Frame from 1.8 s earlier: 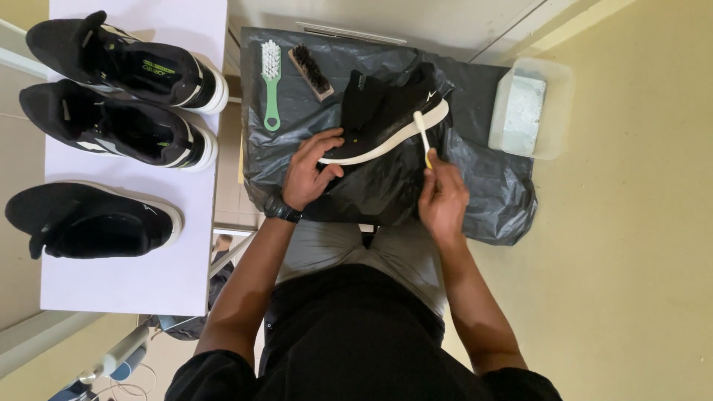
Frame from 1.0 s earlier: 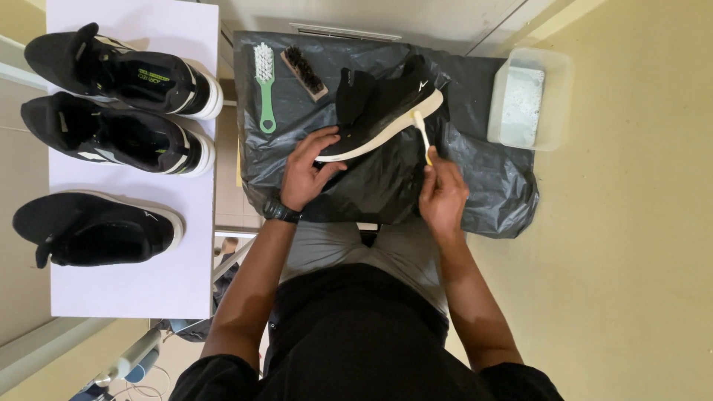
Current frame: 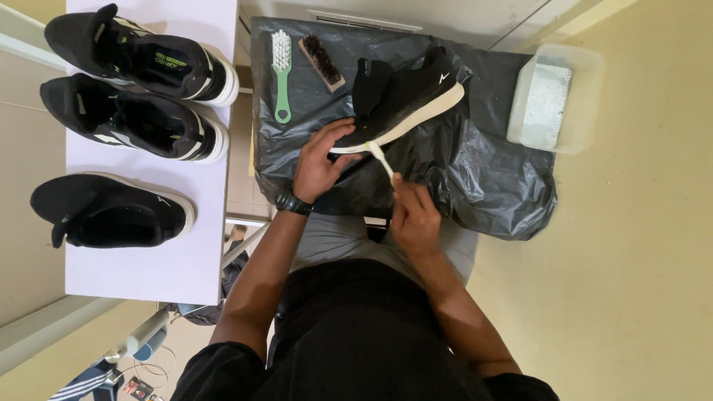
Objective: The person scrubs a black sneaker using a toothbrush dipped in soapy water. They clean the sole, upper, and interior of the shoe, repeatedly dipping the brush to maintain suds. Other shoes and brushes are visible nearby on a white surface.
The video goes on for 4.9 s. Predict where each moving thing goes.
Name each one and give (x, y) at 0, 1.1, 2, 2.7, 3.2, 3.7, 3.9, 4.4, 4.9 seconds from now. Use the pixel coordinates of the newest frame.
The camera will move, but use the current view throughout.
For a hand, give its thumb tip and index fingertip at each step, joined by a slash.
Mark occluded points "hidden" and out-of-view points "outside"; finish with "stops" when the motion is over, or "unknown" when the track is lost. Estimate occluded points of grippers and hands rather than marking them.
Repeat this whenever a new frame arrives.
white and yellow toothbrush: (384, 165) (386, 158) (442, 133) (465, 113) (434, 137) (464, 110) (475, 97) (420, 140) (469, 94)
right hand: (398, 192)/(392, 176) (402, 186)/(395, 171) (446, 164)/(443, 147) (467, 145)/(467, 130) (438, 169)/(434, 152) (469, 142)/(466, 123) (481, 128)/(477, 110) (431, 172)/(423, 156) (475, 127)/(472, 108)

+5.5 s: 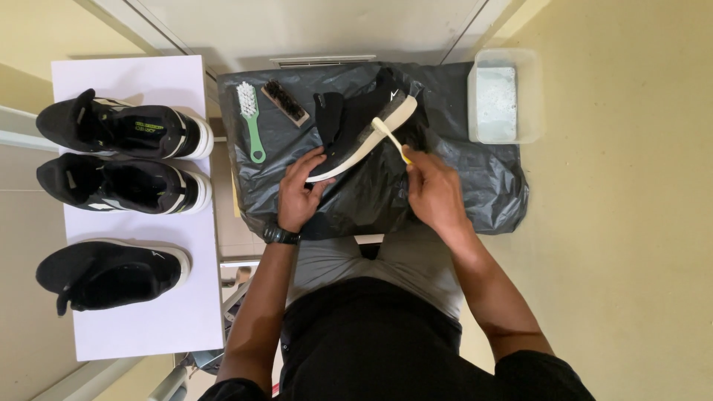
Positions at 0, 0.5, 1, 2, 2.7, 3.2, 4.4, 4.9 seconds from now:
black sneaker with white sole: (362, 125) (362, 125) (360, 126) (354, 131) (352, 130) (350, 130) (376, 134) (389, 137)
white and yellow toothbrush: (393, 140) (419, 101) (377, 152) (381, 152) (324, 188) (368, 172) (408, 189) (388, 203)
left hand: (334, 177)/(325, 156) (334, 177)/(326, 155) (334, 178)/(325, 157) (336, 179)/(327, 157) (330, 181)/(318, 154) (335, 182)/(318, 154) (363, 185)/(354, 159) (370, 194)/(356, 166)
right hand: (409, 166)/(401, 151) (432, 127)/(425, 112) (394, 179)/(384, 164) (400, 181)/(391, 165) (353, 217)/(336, 196) (388, 201)/(377, 183) (415, 216)/(413, 198) (400, 224)/(396, 211)

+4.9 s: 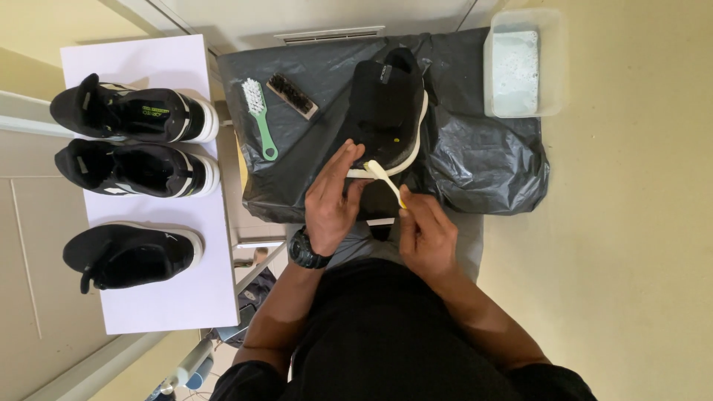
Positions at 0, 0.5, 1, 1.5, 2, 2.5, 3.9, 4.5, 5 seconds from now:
black sneaker with white sole: (387, 114) (388, 114) (384, 118) (377, 123) (367, 129) stops
white and yellow toothbrush: (390, 184) (405, 177) (389, 187) (395, 178) (394, 177) (387, 175) stops
green brush with white bristles: (260, 118) (260, 118) (260, 118) (260, 118) (255, 112) (244, 92) (261, 106) hidden hidden
wooden brush with dark bristles: (293, 96) (293, 96) (293, 96) (293, 96) (293, 96) (293, 96) (293, 96) (283, 71) (285, 76)
left hand: (371, 175)/(354, 146) (360, 178)/(352, 154) (356, 183)/(351, 162) (343, 182)/(350, 171) (304, 118)/(267, 91) (291, 110)/(259, 70) (263, 90)/(250, 58) (296, 63)/(267, 52) (291, 68)/(269, 43)
right hand: (403, 206)/(399, 192) (417, 204)/(412, 189) (405, 209)/(398, 198) (411, 196)/(403, 180) (410, 197)/(402, 181) (406, 194)/(398, 174) stops

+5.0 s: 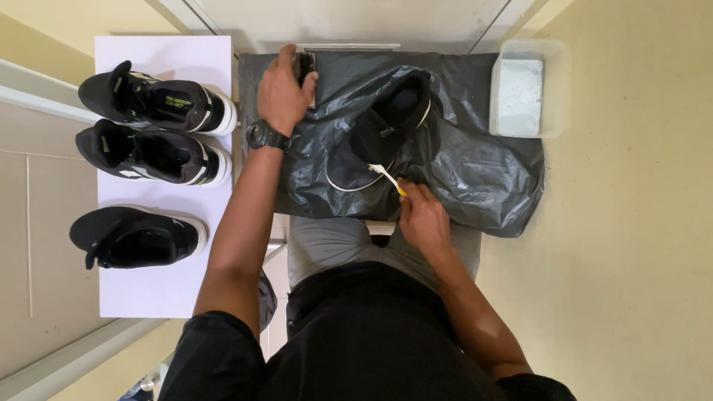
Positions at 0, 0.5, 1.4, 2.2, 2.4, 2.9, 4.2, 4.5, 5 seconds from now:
white and yellow toothbrush: (389, 178) (390, 178) (388, 179) (362, 162) (376, 178) (368, 164) (360, 175) (358, 188) (371, 169)
left hand: (312, 73)/(294, 48) (276, 84)/(281, 63) (380, 123)/(373, 114) (375, 119)/(364, 108) stops
right hand: (406, 199)/(399, 179) (406, 199)/(399, 180) (402, 201)/(397, 186) (380, 184)/(373, 164) (396, 200)/(388, 181) (391, 181)/(380, 165) (381, 193)/(369, 178) (376, 204)/(370, 195) (391, 187)/(382, 174)

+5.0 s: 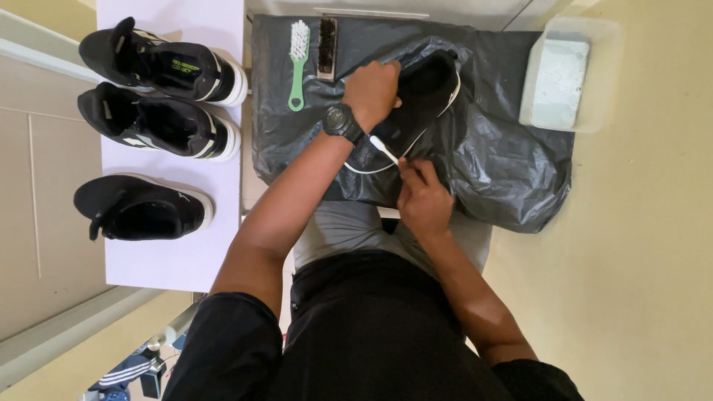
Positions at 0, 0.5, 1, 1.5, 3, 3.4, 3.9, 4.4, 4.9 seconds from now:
white and yellow toothbrush: (389, 154) (391, 157) (408, 153) (394, 164) (415, 151) (441, 120) (404, 167) (572, 100) (564, 83)
left hand: (395, 101)/(385, 84) (393, 99)/(385, 84) (394, 100)/(387, 84) (395, 100)/(386, 83) (397, 97)/(388, 84) (397, 99)/(390, 82) (398, 99)/(391, 87) (360, 166)/(369, 143) (369, 155)/(391, 122)
right hand: (409, 174)/(400, 160) (411, 174)/(405, 161) (437, 176)/(423, 156) (412, 180)/(405, 170) (431, 173)/(426, 158) (460, 147)/(452, 128) (421, 187)/(415, 171) (578, 140)/(583, 113) (584, 115)/(575, 97)

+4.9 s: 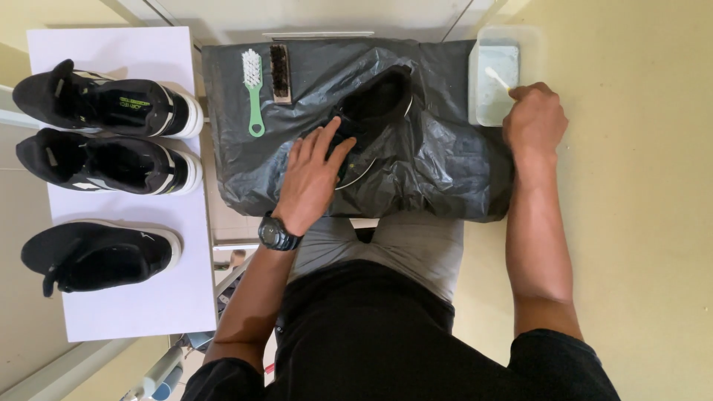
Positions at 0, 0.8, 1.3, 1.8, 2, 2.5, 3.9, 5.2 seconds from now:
white and yellow toothbrush: (502, 85) (505, 125) (423, 158) (369, 150) (361, 146) (386, 161) (386, 140) (377, 130)
left hand: (334, 171)/(351, 138) (344, 153)/(357, 121) (348, 156)/(337, 122) (350, 161)/(337, 137) (350, 161)/(337, 136) (348, 162)/(337, 135) (346, 162)/(335, 129) (346, 163)/(343, 129)
right hand: (524, 111)/(514, 96) (510, 163)/(509, 143) (432, 186)/(432, 170) (391, 165)/(383, 160) (387, 161)/(376, 155) (408, 180)/(400, 176) (407, 152)/(399, 149) (398, 151)/(388, 144)

